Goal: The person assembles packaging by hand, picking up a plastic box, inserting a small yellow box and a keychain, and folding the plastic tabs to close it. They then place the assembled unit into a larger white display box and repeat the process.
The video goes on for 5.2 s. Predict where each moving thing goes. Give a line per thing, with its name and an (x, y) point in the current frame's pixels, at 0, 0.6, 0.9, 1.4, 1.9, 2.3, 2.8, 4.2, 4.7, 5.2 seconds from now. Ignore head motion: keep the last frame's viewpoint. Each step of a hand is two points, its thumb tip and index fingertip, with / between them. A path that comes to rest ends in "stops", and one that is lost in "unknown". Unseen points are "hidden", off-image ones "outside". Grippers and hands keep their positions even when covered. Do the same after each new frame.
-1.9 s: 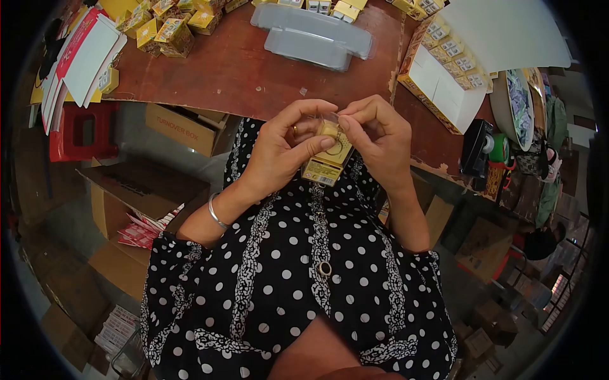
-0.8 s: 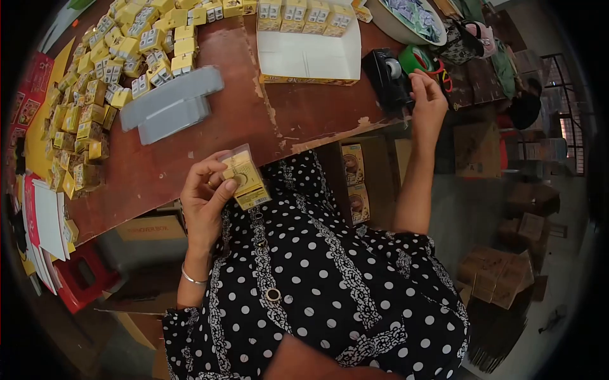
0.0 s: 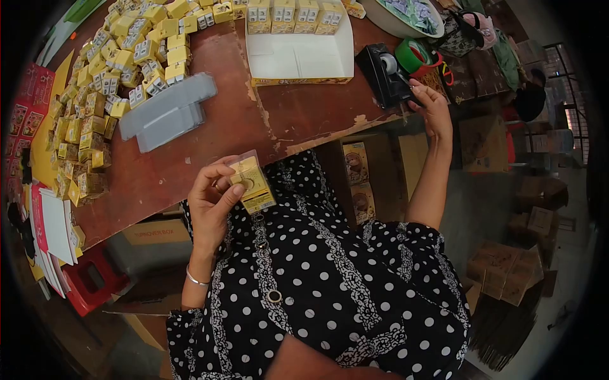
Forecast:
clear plastic package with yellow contents: (247, 178) (254, 176) (248, 170) (244, 152) (242, 154) (248, 152) (253, 163) (274, 182) (276, 181) (273, 151)
right hand: (417, 86)/(411, 84) (407, 97)/(404, 99) (410, 98)/(413, 100) (287, 155)/(286, 153) (265, 158)/(265, 144) (267, 157)/(271, 126) (263, 165)/(251, 144) (412, 78)/(407, 75) (408, 97)/(403, 98) (364, 133)/(359, 128)

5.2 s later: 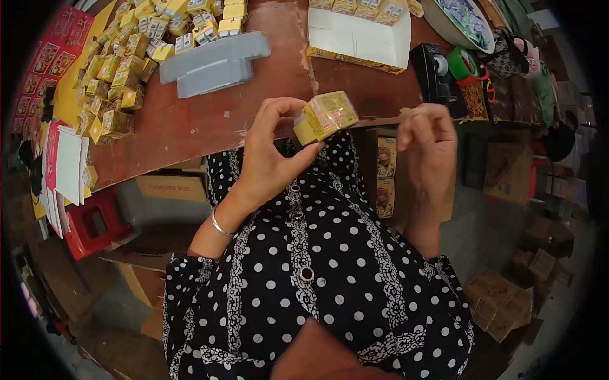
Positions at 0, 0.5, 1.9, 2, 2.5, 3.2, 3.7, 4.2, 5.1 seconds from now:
clear plastic package with yellow contents: (324, 118) (317, 115) (360, 71) (386, 37) (328, 4) (323, 4) stops
clear folding plastic box: (214, 63) (214, 63) (214, 63) (214, 63) (214, 63) (214, 63) (205, 61) (211, 109) (201, 141)
left hand: (318, 147)/(306, 110) (307, 139)/(294, 106) (284, 124)/(296, 104) (273, 123)/(277, 103) (266, 123)/(267, 108) (208, 72)/(203, 42) (200, 51)/(189, 38) (205, 93)/(198, 77) (175, 148)/(190, 128)
right hand: (419, 119)/(414, 114) (345, 127)/(345, 113) (382, 75)/(380, 47) (401, 47)/(414, 28) (338, 7)/outside (328, 8)/outside (268, 57)/(259, 40) (246, 104)/(230, 81) (174, 40)/(173, 38)

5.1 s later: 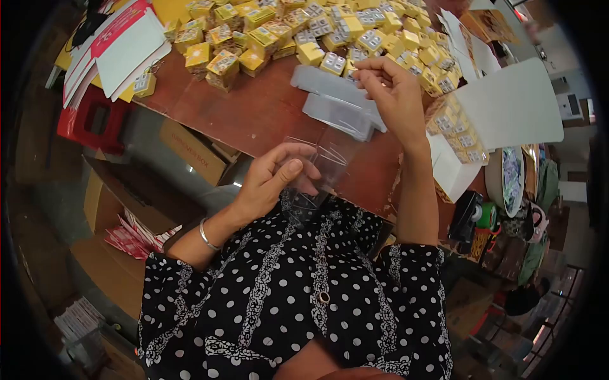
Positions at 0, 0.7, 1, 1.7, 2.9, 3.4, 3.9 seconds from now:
clear folding plastic box: (317, 171) (256, 175) (273, 170) (332, 184) (342, 199) (356, 202) (350, 199)
small yellow printed box: (254, 59) (235, 68) (330, 126) (362, 173) (368, 175) (373, 178) (363, 178)
left hand: (298, 161)/(313, 151) (227, 166)/(260, 142) (240, 160)/(269, 139) (321, 190)/(318, 155) (344, 206)/(342, 164) (347, 208)/(345, 166) (349, 205)/(347, 165)
right hand: (363, 73)/(357, 67) (241, 66)/(250, 48) (337, 116)/(342, 117) (380, 178)/(369, 159) (388, 192)/(382, 169) (392, 194)/(386, 170) (384, 195)/(378, 172)

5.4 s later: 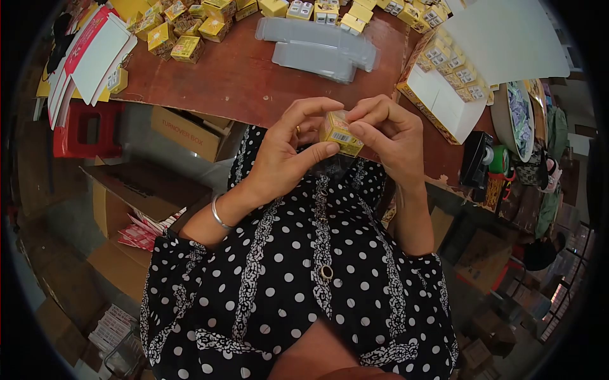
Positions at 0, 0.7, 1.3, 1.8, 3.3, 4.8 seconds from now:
clear folding plastic box: (336, 152) (326, 129) (308, 129) (292, 115) (343, 133) (338, 138)
small yellow printed box: (343, 133) (329, 132) (298, 141) (283, 129) (332, 159) (334, 159)
yellow and white block keychain: (300, 11) (300, 11) (300, 11) outside (344, 124) (340, 130)
left hand: (338, 149)/(337, 107) (332, 150)/(331, 89) (303, 146)/(306, 112) (290, 133)/(291, 97) (339, 149)/(342, 84) (344, 146)/(334, 99)
right hand: (352, 130)/(356, 124) (350, 147)/(347, 115) (307, 9)/outside (309, 3)/outside (384, 129)/(362, 75) (355, 123)/(361, 106)

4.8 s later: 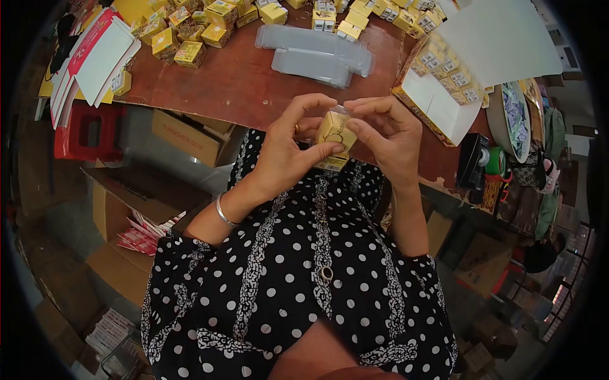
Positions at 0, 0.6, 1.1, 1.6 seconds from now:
left hand: (340, 146)/(330, 102) (339, 152)/(338, 114) stops
right hand: (350, 124)/(356, 108) (350, 122)/(351, 120) stops

